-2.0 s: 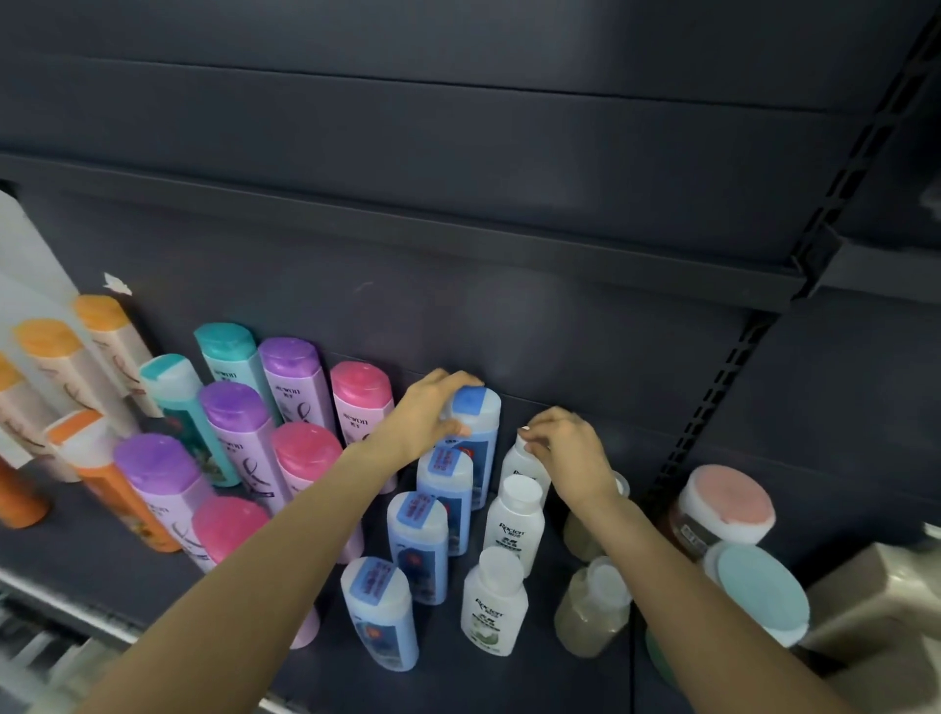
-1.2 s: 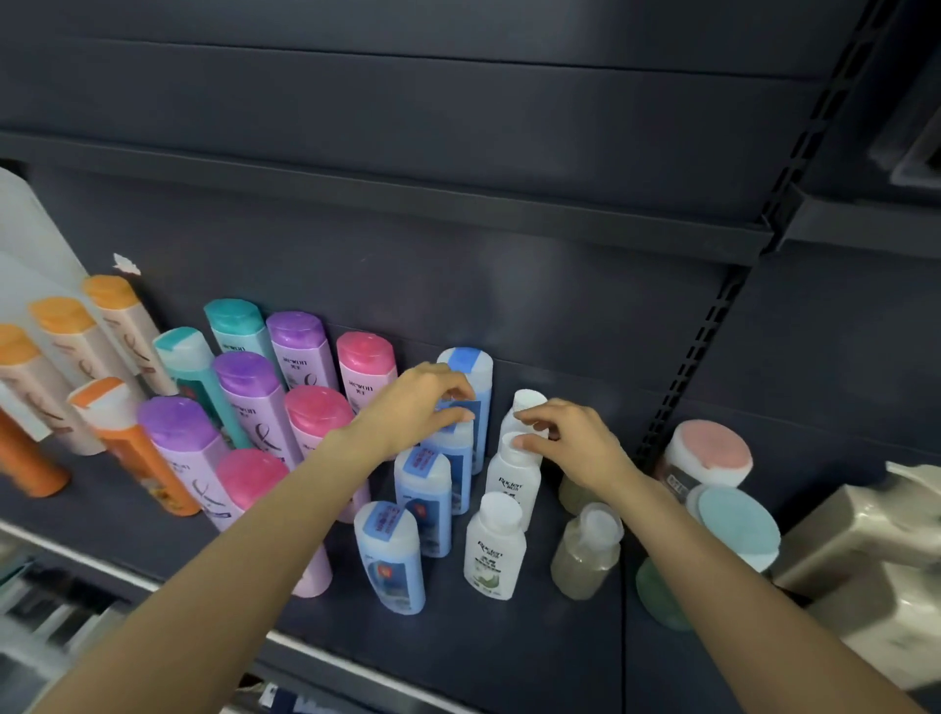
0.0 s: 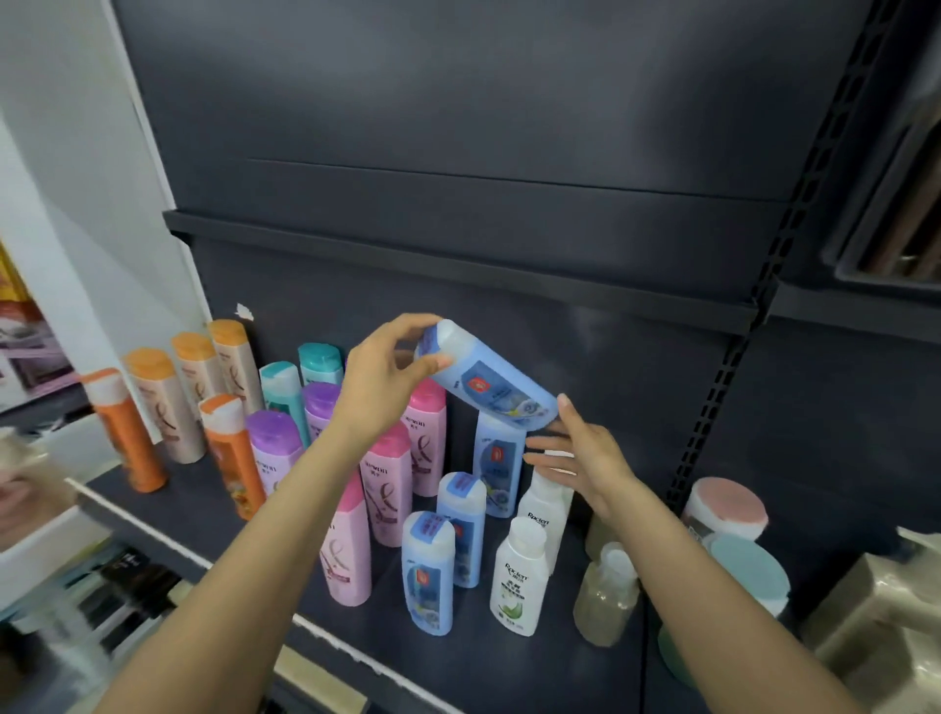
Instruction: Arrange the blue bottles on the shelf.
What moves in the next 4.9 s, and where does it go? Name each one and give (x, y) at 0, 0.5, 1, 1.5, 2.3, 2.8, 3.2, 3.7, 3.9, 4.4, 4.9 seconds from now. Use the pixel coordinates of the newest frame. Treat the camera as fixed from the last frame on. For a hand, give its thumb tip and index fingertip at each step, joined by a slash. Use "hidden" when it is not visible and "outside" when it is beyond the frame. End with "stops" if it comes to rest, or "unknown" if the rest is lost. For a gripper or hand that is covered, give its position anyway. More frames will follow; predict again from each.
blue shampoo bottle: (488, 378) (517, 401) (531, 425) (529, 416) (513, 422) (481, 412) (492, 443) (491, 485) stops
left hand: (448, 357)/(446, 324) (456, 377)/(446, 345) (462, 417)/(461, 397) (457, 417)/(460, 386) (458, 406)/(442, 373) (482, 399)/(470, 365) (493, 426)/(494, 391) (486, 469)/(489, 444) (480, 466)/(488, 442) (482, 456)/(482, 433) (479, 508)/(471, 470)
right hand: (555, 398)/(532, 426) (595, 421)/(576, 431) (624, 440)/(625, 413) (612, 444)/(626, 401) (607, 432)/(579, 479) (559, 471)/(569, 459) (542, 475)/(549, 453) (537, 475)/(539, 459) (539, 478)/(540, 462) (541, 479)/(541, 461) (506, 526)/(513, 497)

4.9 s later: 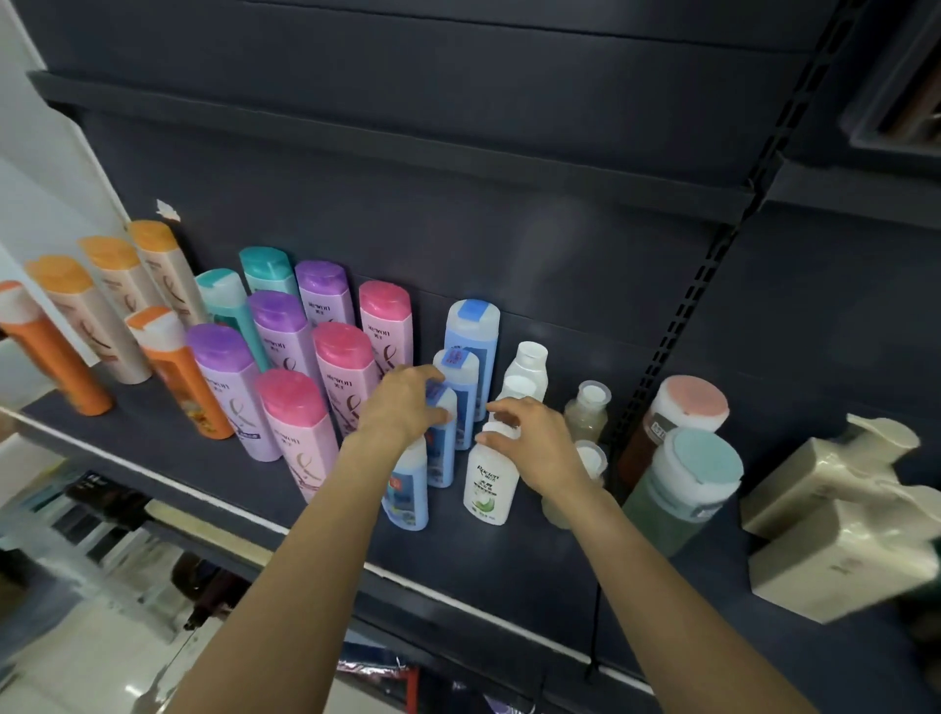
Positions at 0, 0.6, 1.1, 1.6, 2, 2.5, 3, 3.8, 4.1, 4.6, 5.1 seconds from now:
blue shampoo bottle: (440, 436) (425, 395) (383, 359) (375, 379) (366, 375) (379, 385) (407, 356) (440, 412) (446, 441) (444, 433) (444, 433)
left hand: (451, 416)/(441, 378) (432, 368)/(427, 329) (299, 335)/(287, 298) (258, 368)/(251, 300) (249, 395)/(234, 339) (280, 401)/(280, 353) (313, 338)/(299, 308) (440, 396)/(438, 357) (446, 421)/(447, 383) (436, 420)/(430, 382) (408, 463)/(419, 424)
right hand: (478, 432)/(485, 403) (472, 413)/(478, 392) (477, 363)/(459, 402) (460, 392)/(455, 398) (443, 404)/(476, 344) (457, 383)/(482, 360) (475, 379)/(471, 392) (482, 433)/(494, 417) (484, 433)/(495, 416) (485, 435)/(496, 411) (491, 428)/(500, 398)

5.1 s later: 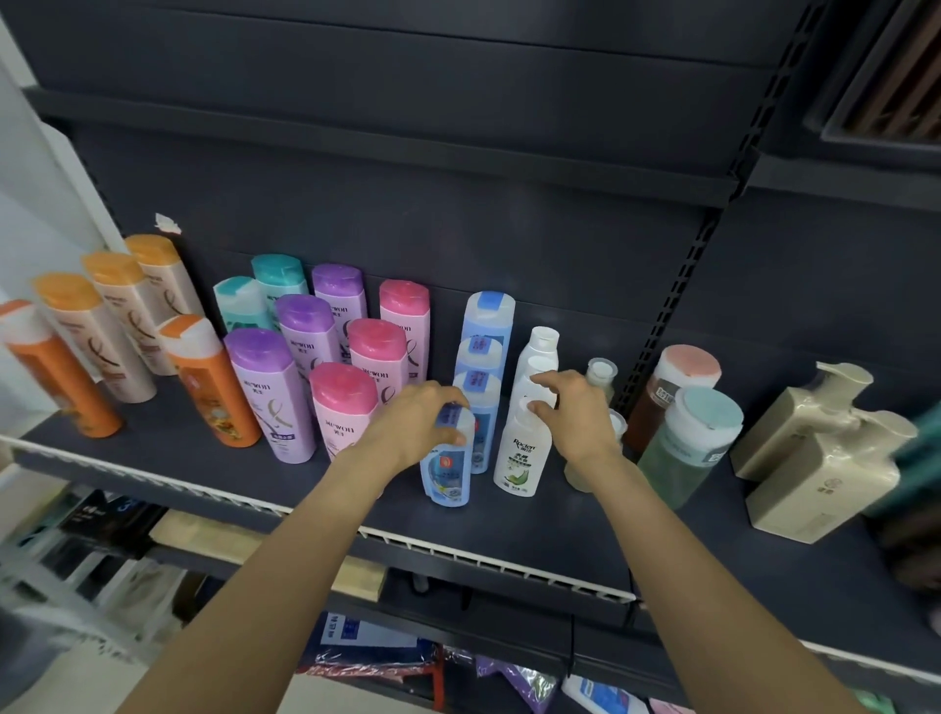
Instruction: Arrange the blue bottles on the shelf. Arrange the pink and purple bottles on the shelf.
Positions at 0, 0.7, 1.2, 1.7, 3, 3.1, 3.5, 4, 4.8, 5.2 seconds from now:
blue shampoo bottle: (447, 456) (456, 372) (453, 330) (451, 329) (464, 443) (467, 451) (462, 459) stops
pink shampoo bottle: (347, 418) (347, 418) (347, 418) (347, 418) (347, 418) (347, 418) (347, 418) (347, 418) (335, 435) (331, 433)
left hand: (461, 438)/(464, 404) (380, 352)/(375, 308) (358, 357)/(351, 307) (362, 370)/(346, 305) (485, 424)/(462, 386) (489, 433)/(467, 394) (488, 436)/(464, 394) (443, 421)/(438, 386) (262, 382)/(267, 325) (259, 380)/(270, 325)
right hand: (532, 400)/(534, 373) (533, 370)/(512, 389) (539, 347)/(543, 306) (539, 340)/(548, 297) (528, 414)/(525, 395) (527, 415)/(524, 398) (526, 417)/(522, 400) (504, 391)/(499, 366) (317, 404)/(345, 358) (310, 391)/(348, 361)

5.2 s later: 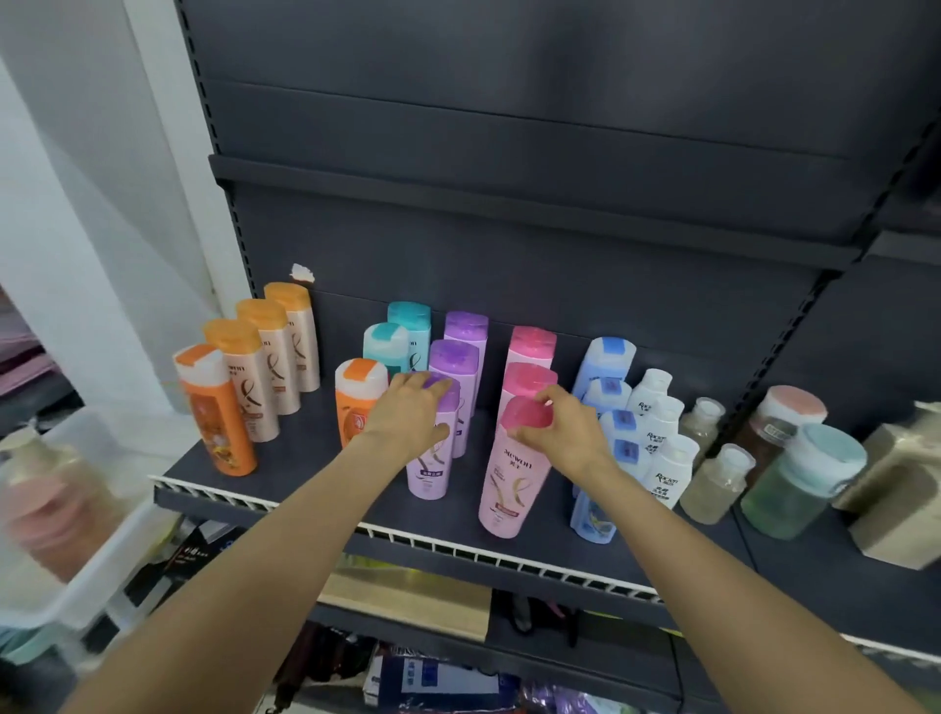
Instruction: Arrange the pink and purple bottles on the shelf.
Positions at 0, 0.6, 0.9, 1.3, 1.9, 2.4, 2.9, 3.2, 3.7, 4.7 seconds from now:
pink shampoo bottle: (516, 467) (535, 345) (537, 317) (541, 280) (558, 278) (558, 291) (536, 297) (527, 312) (532, 358) (521, 460)
left hand: (447, 418)/(450, 368) (452, 335)/(457, 364) (452, 301)/(460, 329) (457, 277)/(436, 256) (472, 344)/(446, 246) (457, 295)/(438, 269) (446, 296)/(446, 284) (435, 295)/(435, 317) (452, 400)/(448, 392) (440, 409)/(449, 365)
right hand: (511, 428)/(532, 401) (615, 296)/(622, 300) (635, 287)/(631, 276) (663, 245)/(626, 259) (658, 282)/(641, 252) (656, 293)/(625, 272) (628, 275)/(611, 297) (629, 281)/(606, 302) (587, 303)/(596, 297) (521, 436)/(525, 403)

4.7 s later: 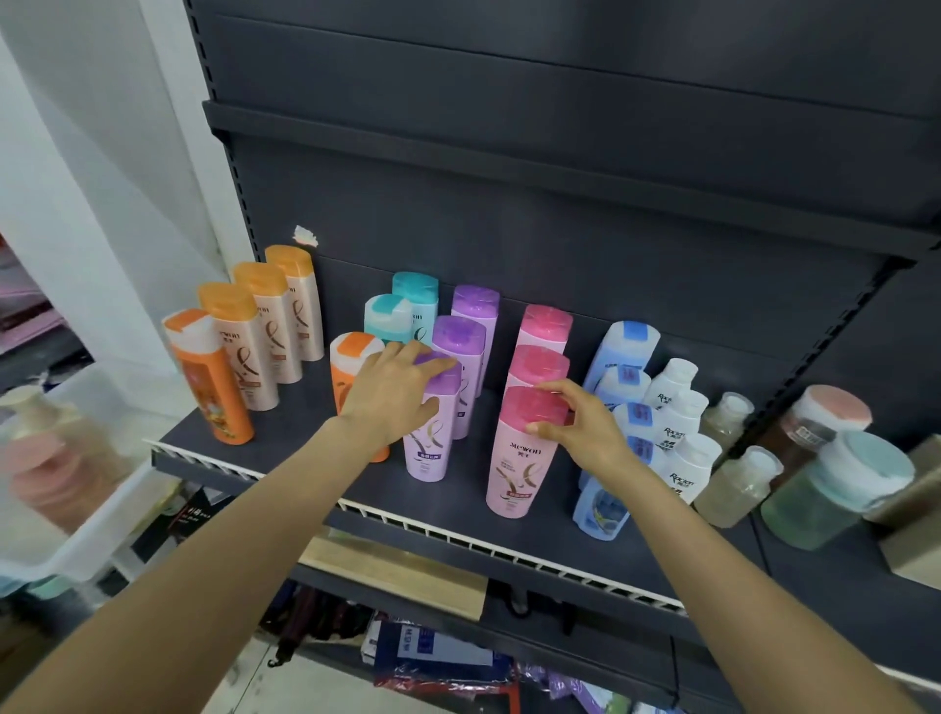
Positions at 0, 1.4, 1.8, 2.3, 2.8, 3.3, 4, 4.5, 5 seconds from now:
pink shampoo bottle: (535, 372) (551, 330) (613, 254) (621, 246) (632, 248) (631, 253) (602, 246) (624, 261) (625, 290)
left hand: (438, 393)/(451, 346) (483, 312)/(484, 308) (514, 266)/(512, 303) (505, 238)/(508, 267) (528, 252)/(528, 214) (525, 309)/(522, 208) (482, 242)/(488, 246) (512, 268)/(523, 280) (527, 312)/(532, 322)
right hand: (525, 428)/(532, 392) (567, 292)/(575, 265) (703, 200)/(723, 178) (740, 233)/(749, 190) (739, 247)/(716, 243) (725, 263)/(730, 217) (700, 275)/(710, 235) (736, 234)/(726, 250) (713, 253)/(704, 260)

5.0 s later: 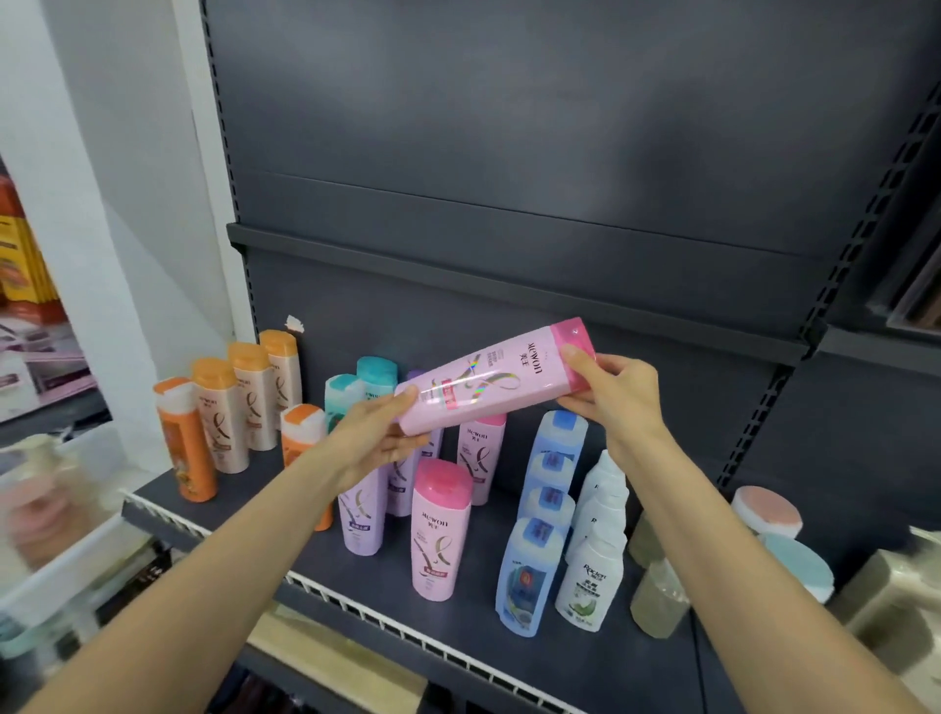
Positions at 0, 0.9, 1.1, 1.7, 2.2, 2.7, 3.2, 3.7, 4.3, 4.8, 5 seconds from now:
pink shampoo bottle: (496, 377) (453, 424) (449, 442) (447, 454) stops
pink shampoo bottle: (481, 455) (481, 455) (481, 455) (481, 455) (486, 421) (483, 419) (489, 358) (476, 310) (482, 313) (470, 311) (469, 307)
left hand: (418, 391)/(427, 401) (405, 420)/(420, 397) (404, 426)/(421, 400) (408, 418)/(421, 398) (425, 396)/(434, 367) (429, 400)/(433, 374) (447, 368)/(451, 342) (430, 338)/(449, 308) (427, 334)/(434, 282) (410, 337)/(413, 278) (395, 330)/(395, 273)
right hand: (564, 350)/(574, 356) (463, 409)/(478, 383) (456, 433)/(473, 401) (454, 450)/(469, 421) (475, 410)/(490, 388) (470, 408)/(484, 388) (486, 327)/(504, 304) (491, 279)/(502, 247) (499, 280)/(508, 272) (468, 315)/(499, 271) (485, 329)/(502, 280)

